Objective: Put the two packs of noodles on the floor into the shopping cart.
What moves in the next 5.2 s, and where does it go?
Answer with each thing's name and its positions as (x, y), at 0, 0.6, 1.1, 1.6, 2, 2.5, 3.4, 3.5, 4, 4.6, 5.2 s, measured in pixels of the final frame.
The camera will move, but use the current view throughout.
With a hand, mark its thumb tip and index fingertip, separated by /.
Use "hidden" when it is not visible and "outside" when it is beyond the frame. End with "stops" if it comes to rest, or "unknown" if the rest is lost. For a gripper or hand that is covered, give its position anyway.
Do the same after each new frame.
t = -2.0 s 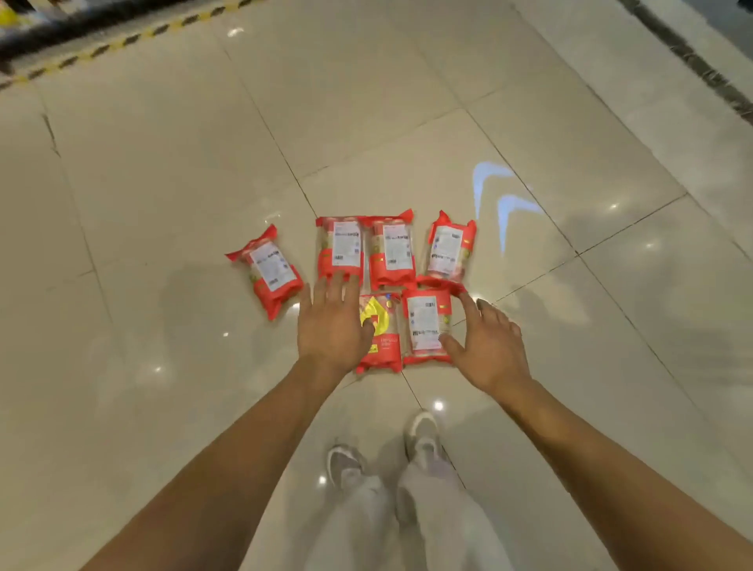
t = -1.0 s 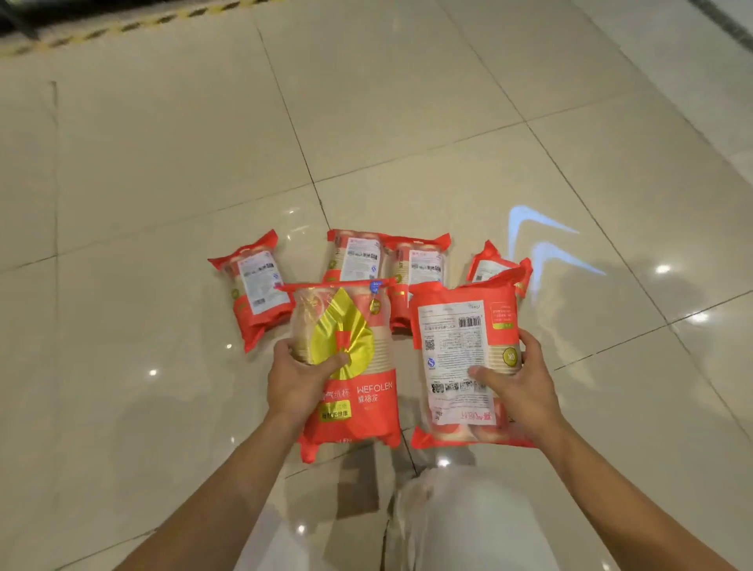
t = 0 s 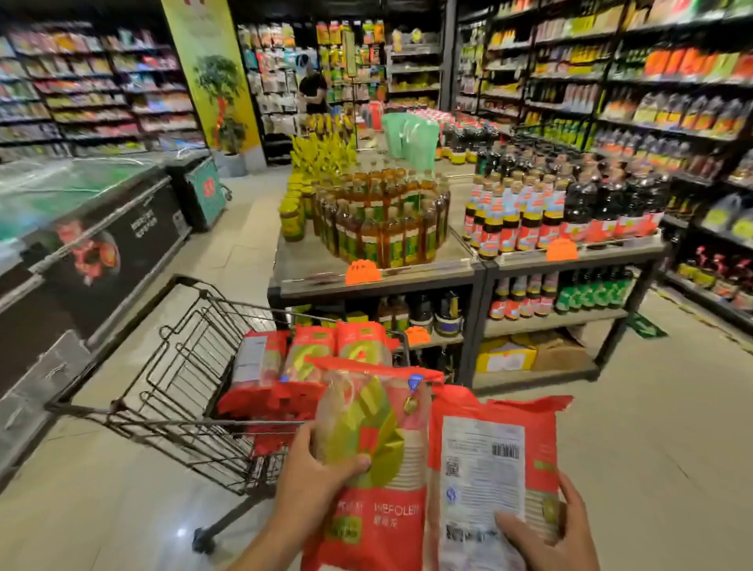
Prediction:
red noodle pack with yellow drop logo: (371, 469) (237, 373) (258, 382) (255, 344) (245, 347) stops
red noodle pack with white label: (494, 489) (307, 372) (320, 375) (301, 343) stops
left hand: (376, 466)/(338, 432) (224, 334)/(208, 341) (251, 337)/(239, 341) (246, 301)/(245, 288) (314, 322)/(331, 288) outside outside outside outside outside outside
right hand: (484, 525)/(537, 468) (282, 345)/(321, 329) (303, 341)/(327, 337) (271, 303)/(295, 291) (326, 341)/(367, 323) outside unknown

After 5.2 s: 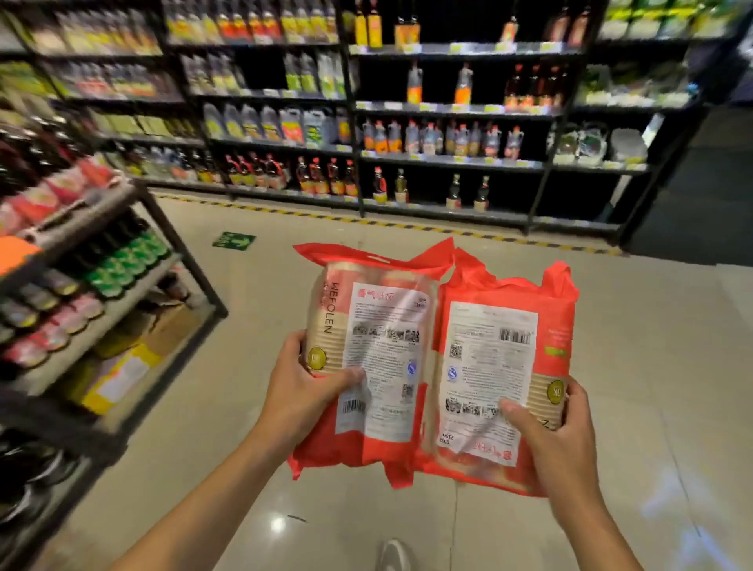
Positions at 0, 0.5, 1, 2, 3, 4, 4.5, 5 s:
red noodle pack with white label: (371, 363) outside outside outside hidden hidden hidden hidden
red noodle pack with white label: (497, 377) outside outside outside hidden hidden hidden hidden
left hand: (364, 377)/(326, 338) outside unknown
right hand: (500, 409)/(538, 375) outside outside outside outside (441, 394)/(460, 379) (466, 437)/(485, 444) (462, 417)/(480, 417)

